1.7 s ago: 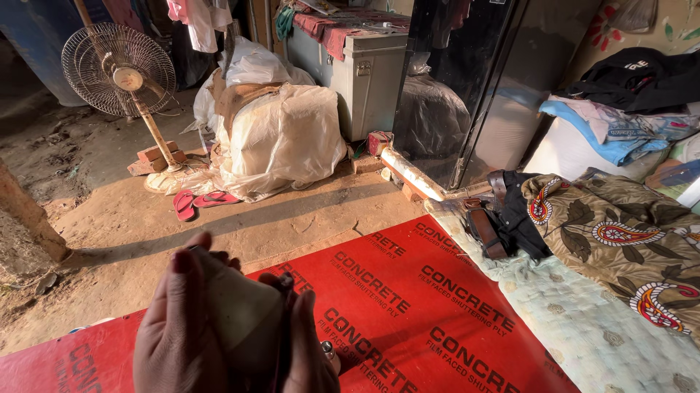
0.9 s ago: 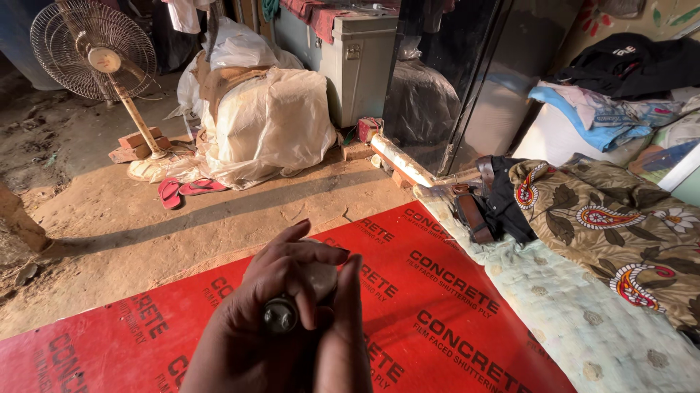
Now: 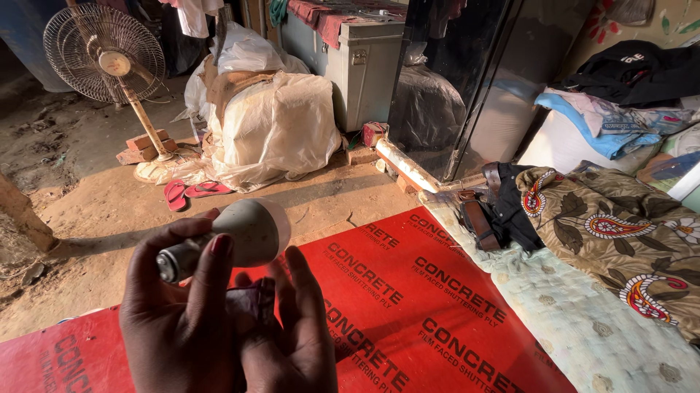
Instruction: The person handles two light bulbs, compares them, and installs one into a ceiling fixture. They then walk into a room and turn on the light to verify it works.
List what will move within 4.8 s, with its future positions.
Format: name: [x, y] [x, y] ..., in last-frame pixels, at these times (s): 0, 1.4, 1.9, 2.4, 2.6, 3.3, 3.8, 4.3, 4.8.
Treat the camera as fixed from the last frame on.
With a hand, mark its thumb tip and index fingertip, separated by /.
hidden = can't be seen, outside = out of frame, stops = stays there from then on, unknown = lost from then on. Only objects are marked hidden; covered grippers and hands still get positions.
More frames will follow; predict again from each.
large white light bulb with round dome: [232, 238] [238, 292] [244, 282] [267, 320] [267, 304] [247, 313] [231, 325] [247, 314] [228, 297]
purple patterned cloth: [252, 303] [278, 274] [296, 273] [294, 318] [307, 262] [272, 267] [256, 306] [275, 299] [259, 266]
left hand: [218, 247]/[199, 227] [265, 298]/[244, 289] [274, 272]/[265, 270] [255, 272]/[279, 263] [240, 274]/[270, 255] [219, 277]/[257, 261] [209, 279]/[241, 261] [211, 277]/[247, 269] [243, 285]/[264, 269]
right hand: [242, 313]/[288, 253] [315, 283]/[288, 285] [301, 282]/[277, 291] [306, 272]/[289, 276] [296, 275]/[284, 276] [278, 279]/[263, 278] [266, 283]/[253, 283] [287, 279]/[272, 272] [268, 285]/[252, 284]

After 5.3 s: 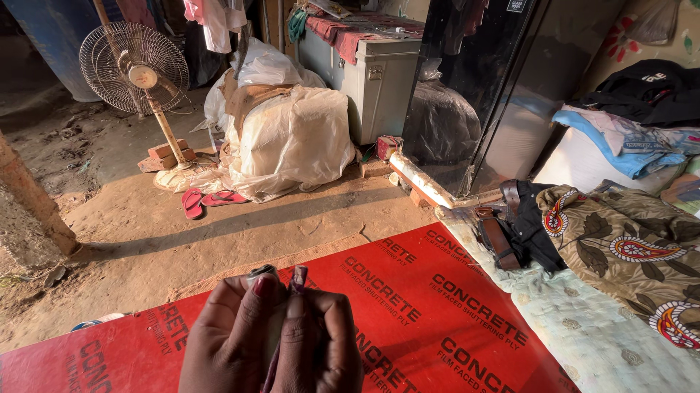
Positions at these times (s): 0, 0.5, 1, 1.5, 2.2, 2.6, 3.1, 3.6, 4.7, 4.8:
large white light bulb with round dome: [271, 322] [283, 335] [215, 283] [223, 336] [228, 346] [231, 342] [229, 301] [190, 306] [228, 280] [230, 285]
purple patterned cloth: [291, 300] [312, 299] [261, 257] [249, 352] [251, 326] [259, 319] [265, 330] [235, 292] [240, 298] [241, 300]
left hand: [260, 288]/[270, 284] [262, 283]/[284, 273] [235, 264]/[252, 250] [221, 288]/[260, 265] [209, 279]/[253, 264] [224, 294]/[259, 278] [240, 282]/[267, 265] [104, 284]/[190, 244] [210, 282]/[252, 277] [211, 290]/[252, 285]
right hand: [303, 309]/[291, 304] [323, 293]/[305, 294] [262, 296]/[240, 271] [268, 303]/[230, 287] [269, 307]/[263, 274] [257, 313]/[262, 275] [252, 314]/[264, 273] [224, 335]/[252, 277] [242, 317]/[249, 270] [247, 319]/[248, 281]

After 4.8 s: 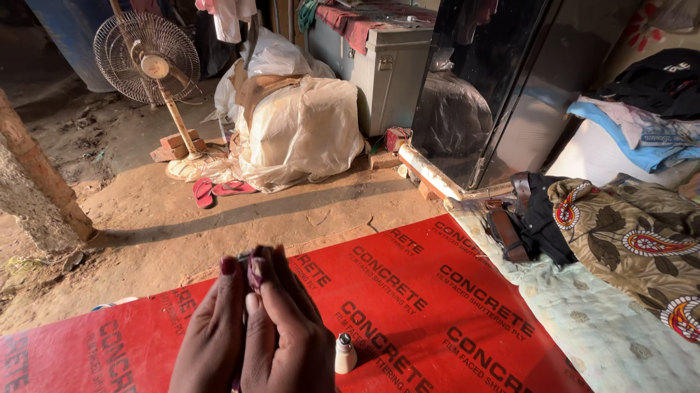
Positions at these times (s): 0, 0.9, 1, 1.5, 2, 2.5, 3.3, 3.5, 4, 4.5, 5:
large white light bulb with round dome: [243, 266] [230, 313] [229, 311] [249, 309] [295, 328] [336, 329] [332, 349] [328, 342] [314, 302] [257, 306] [273, 303]
small cream light bulb: [345, 355] [345, 355] [345, 355] [345, 355] hidden hidden hidden [358, 355] [343, 331] [319, 290] [321, 280]
purple patterned cloth: [254, 278] [280, 307] [300, 309] [266, 348] [317, 347] [378, 373] [387, 360] [388, 354] [355, 265] [333, 303] [336, 306]
left hand: [224, 270]/[264, 267] [195, 260]/[234, 256] [181, 260]/[233, 263] [247, 270]/[249, 257] [297, 294]/[298, 289] [351, 335]/[339, 311] [347, 352]/[332, 331] [353, 341]/[335, 331] [346, 307]/[341, 292] [298, 309]/[300, 275] [308, 296]/[309, 279]
right hand: [259, 297]/[260, 261] [292, 296]/[282, 278] [306, 292]/[296, 276] [286, 300]/[276, 274] [332, 310]/[328, 302] [406, 322]/[389, 325] [408, 327]/[396, 324] [411, 319]/[396, 319] [372, 276]/[362, 282] [349, 274]/[315, 291] [355, 278]/[341, 304]

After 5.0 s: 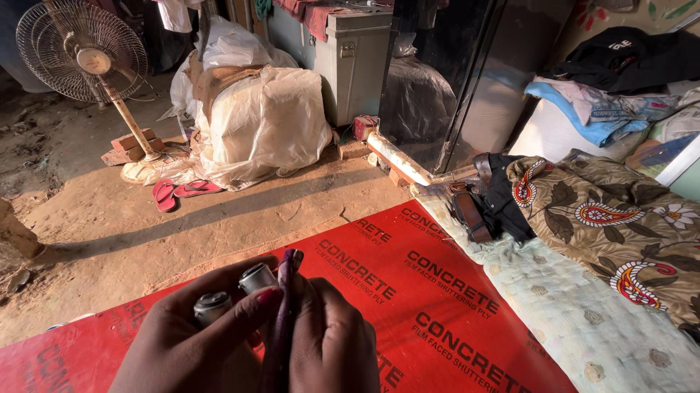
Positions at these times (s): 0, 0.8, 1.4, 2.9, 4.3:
large white light bulb with round dome: [215, 314] [185, 336] [139, 349] [149, 390] hidden
small cream light bulb: [260, 286] [246, 292] [213, 307] [225, 357] hidden
purple patterned cloth: [282, 311] [275, 304] [240, 336] [272, 324] hidden
left hand: [254, 303]/[257, 284] [245, 311]/[249, 272] [201, 328]/[221, 293] [224, 386]/[234, 324] unknown
right hand: [300, 280]/[289, 308] [293, 285]/[302, 291] [255, 300]/[268, 280] [276, 296]/[253, 294] unknown

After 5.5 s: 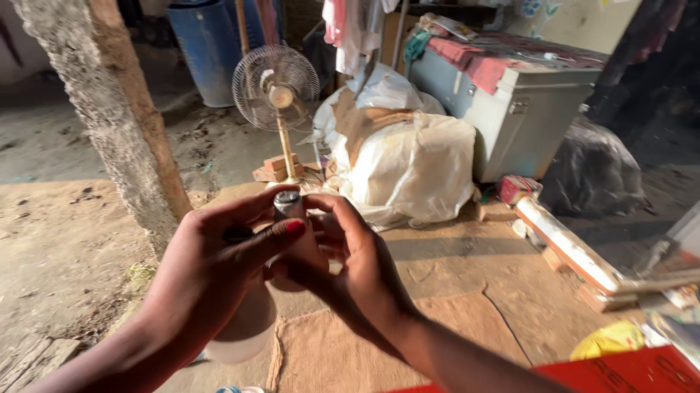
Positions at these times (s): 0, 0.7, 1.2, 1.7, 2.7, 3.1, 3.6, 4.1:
large white light bulb with round dome: [238, 311] [26, 165] outside [89, 135] outside outside outside outside
small cream light bulb: [295, 242] [86, 122] [29, 122] [147, 85] [1, 65] outside outside outside
left hand: [291, 232]/[294, 196] [83, 112]/[112, 86] [15, 135]/[23, 117] [103, 75]/[103, 87] outside outside outside outside
right hand: [275, 269]/[295, 201] [33, 167]/[97, 75] outside/[0, 90] [132, 104]/[147, 76] outside/[7, 59] outside outside outside

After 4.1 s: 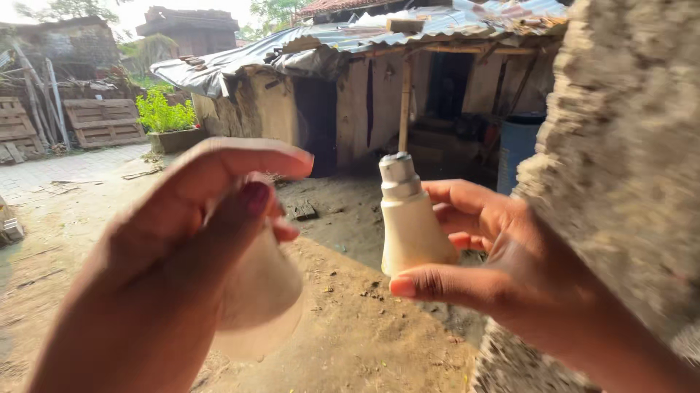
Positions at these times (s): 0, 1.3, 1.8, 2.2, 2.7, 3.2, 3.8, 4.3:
large white light bulb with round dome: [254, 286] [221, 150] [291, 119] [302, 121] [323, 114] [341, 112] [339, 105] [334, 97]
small cream light bulb: [412, 222] [268, 141] [316, 124] [330, 116] [341, 115] [353, 111] [357, 101] [353, 94]
left hand: [250, 205]/[277, 185] [227, 138]/[226, 117] [291, 112]/[291, 101] [305, 115]/[303, 105] [325, 109]/[326, 105] [343, 106]/[343, 103] [341, 102]/[339, 99] [335, 94]/[334, 91]
right hand: [399, 289]/[410, 216] [263, 150]/[271, 142] [310, 131]/[317, 125] [326, 119]/[329, 117] [338, 118]/[341, 117] [349, 113]/[352, 113] [356, 104]/[357, 102] [352, 96]/[352, 94]

